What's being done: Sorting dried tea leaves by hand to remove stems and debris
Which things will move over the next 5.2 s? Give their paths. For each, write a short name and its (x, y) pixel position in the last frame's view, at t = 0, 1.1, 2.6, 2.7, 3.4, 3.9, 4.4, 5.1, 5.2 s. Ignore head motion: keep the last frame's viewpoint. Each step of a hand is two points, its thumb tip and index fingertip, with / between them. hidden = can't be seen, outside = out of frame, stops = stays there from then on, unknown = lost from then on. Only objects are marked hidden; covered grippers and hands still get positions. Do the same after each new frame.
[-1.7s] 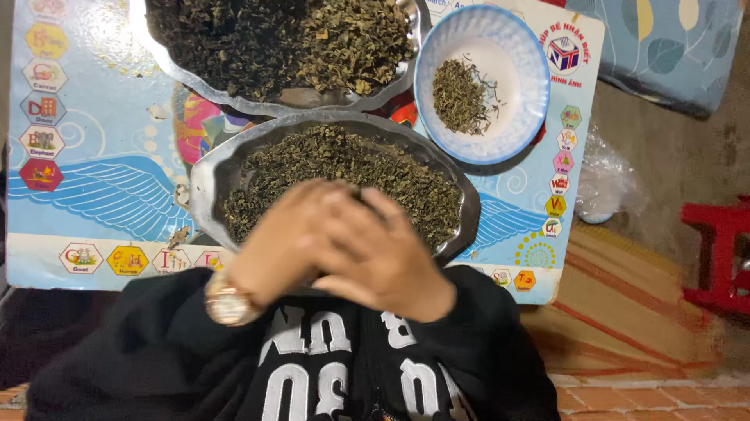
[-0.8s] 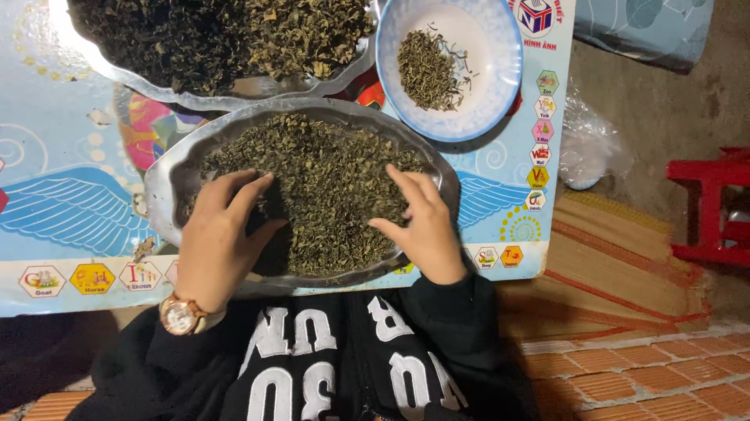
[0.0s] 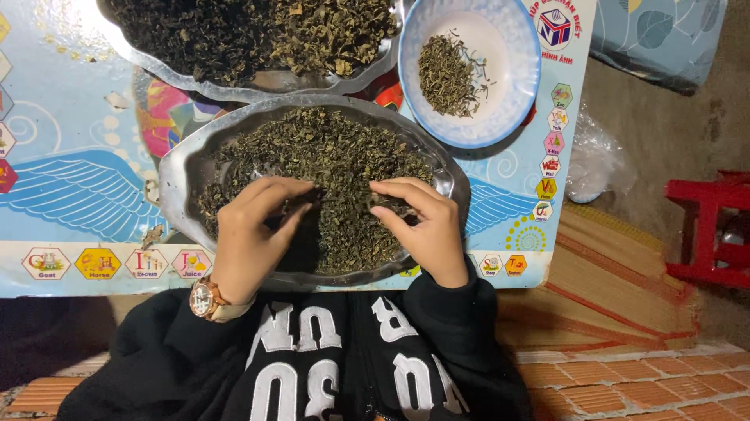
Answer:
handful of dried tea leaves: hidden hidden hidden hidden hidden (343, 203) (355, 203) (355, 212) (355, 213)
left hand: (310, 204)/(312, 190) (297, 202)/(310, 197) (256, 193)/(271, 185) (256, 192)/(271, 186) (302, 218)/(290, 176) (326, 225)/(332, 185) (331, 220)/(344, 182) (302, 207)/(348, 179) (306, 209)/(352, 180)
right hand: (374, 207)/(372, 185) (368, 216)/(361, 205) (352, 201)/(343, 187) (363, 197)/(353, 181) (381, 222)/(384, 184) (346, 226)/(342, 181) (367, 223)/(366, 181) (384, 208)/(378, 178) (387, 208)/(380, 179)

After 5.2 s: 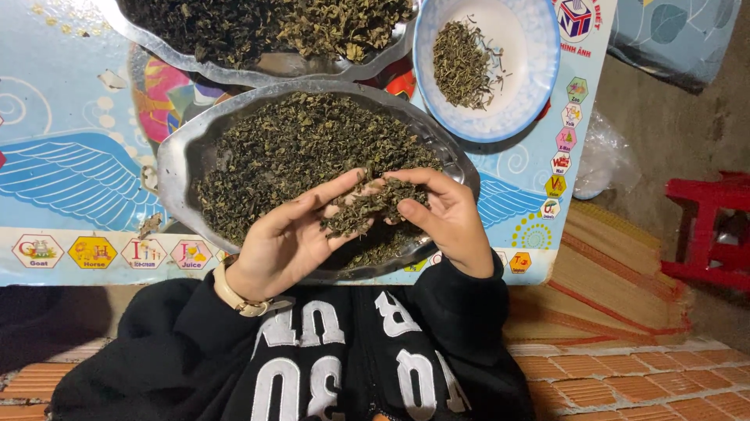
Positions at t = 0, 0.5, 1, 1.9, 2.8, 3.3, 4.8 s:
handful of dried tea leaves: (363, 207) (350, 214) (356, 222) (348, 227) (349, 226) (350, 226) (349, 220)
right hand: (396, 203)/(389, 172) (384, 208)/(379, 187) (375, 229)/(381, 224) (364, 216)/(366, 218) (380, 212)/(370, 205) (375, 217)/(382, 216) (383, 208)/(388, 206)

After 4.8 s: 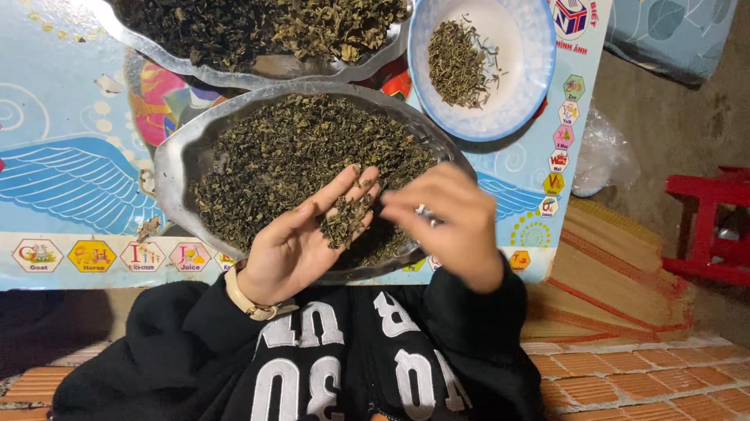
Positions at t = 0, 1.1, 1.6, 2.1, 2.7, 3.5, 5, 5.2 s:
right hand: (380, 207)/(384, 204) (350, 237)/(351, 234) (360, 238)/(368, 233) (394, 210)/(396, 207) (371, 221)/(372, 218) (363, 229)/(367, 224) (468, 153)/(462, 168) (497, 104)/(487, 90)

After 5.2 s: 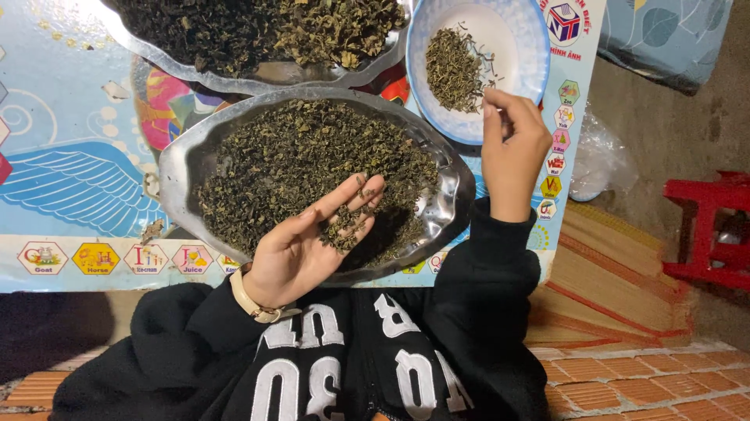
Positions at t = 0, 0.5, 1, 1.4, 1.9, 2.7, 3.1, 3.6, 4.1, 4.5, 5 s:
handful of dried tea leaves: (343, 228) (342, 228) (337, 228) (338, 227) (337, 228) (372, 224) (385, 222) (329, 238) (331, 241) (327, 243) (327, 251)
left hand: (316, 213)/(361, 180) (315, 209)/(359, 177) (316, 211)/(357, 175) (314, 209)/(358, 176) (314, 207)/(366, 188) (353, 258)/(388, 229) (294, 228)/(313, 182) (311, 185)/(363, 156) (316, 194)/(370, 162) (313, 195)/(367, 164) (317, 201)/(375, 176)
right hand: (493, 108)/(484, 95) (357, 224)/(362, 222) (352, 216)/(358, 221) (364, 224)/(372, 226) (496, 88)/(500, 70) (366, 187)/(337, 182) (415, 177)/(391, 172) (441, 254)/(343, 221) (362, 249)/(353, 211) (375, 261)/(355, 217) (367, 276)/(343, 232)

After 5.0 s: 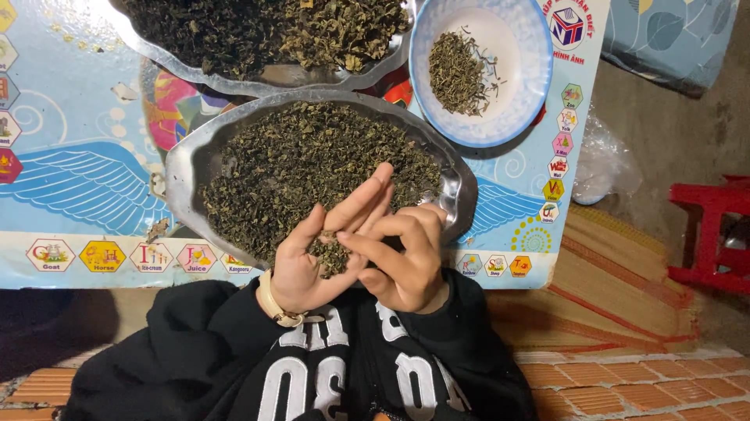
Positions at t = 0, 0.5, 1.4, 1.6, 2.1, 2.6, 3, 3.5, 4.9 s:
left hand: (319, 206)/(378, 180) (316, 199)/(371, 179) outside outside (267, 126)/(296, 118) (267, 186)/(292, 185) (265, 186)/(291, 183) (283, 189)/(308, 181) (337, 192)/(385, 162)
right hand: (368, 280)/(345, 235) (390, 276)/(360, 234) (505, 255)/(466, 217) (496, 246)/(463, 213) (340, 247)/(353, 181) (354, 207)/(350, 196) (380, 215)/(375, 180) (383, 206)/(371, 192) (351, 245)/(349, 240)

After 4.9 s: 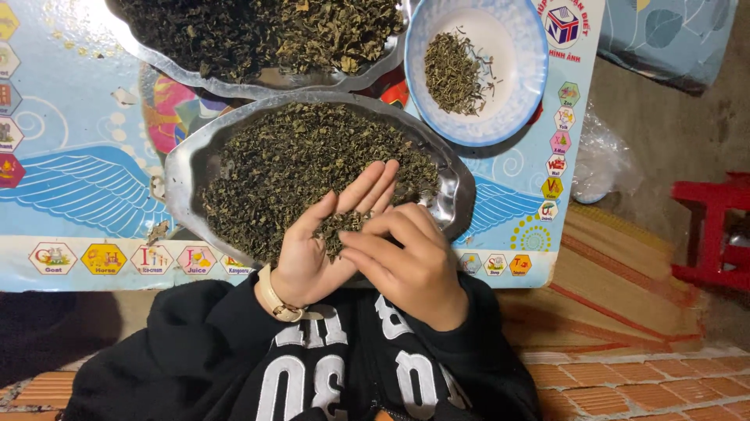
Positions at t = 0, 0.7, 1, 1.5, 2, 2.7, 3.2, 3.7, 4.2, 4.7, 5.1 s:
right hand: (346, 244)/(344, 238) (350, 252)/(350, 250) (346, 236)/(345, 238) (365, 238)/(367, 240) (364, 237)/(360, 243) (366, 242)/(365, 244) (355, 240)/(359, 243) (355, 245)/(356, 242) (436, 216)/(430, 224) (495, 106)/(495, 87) (353, 254)/(351, 258)

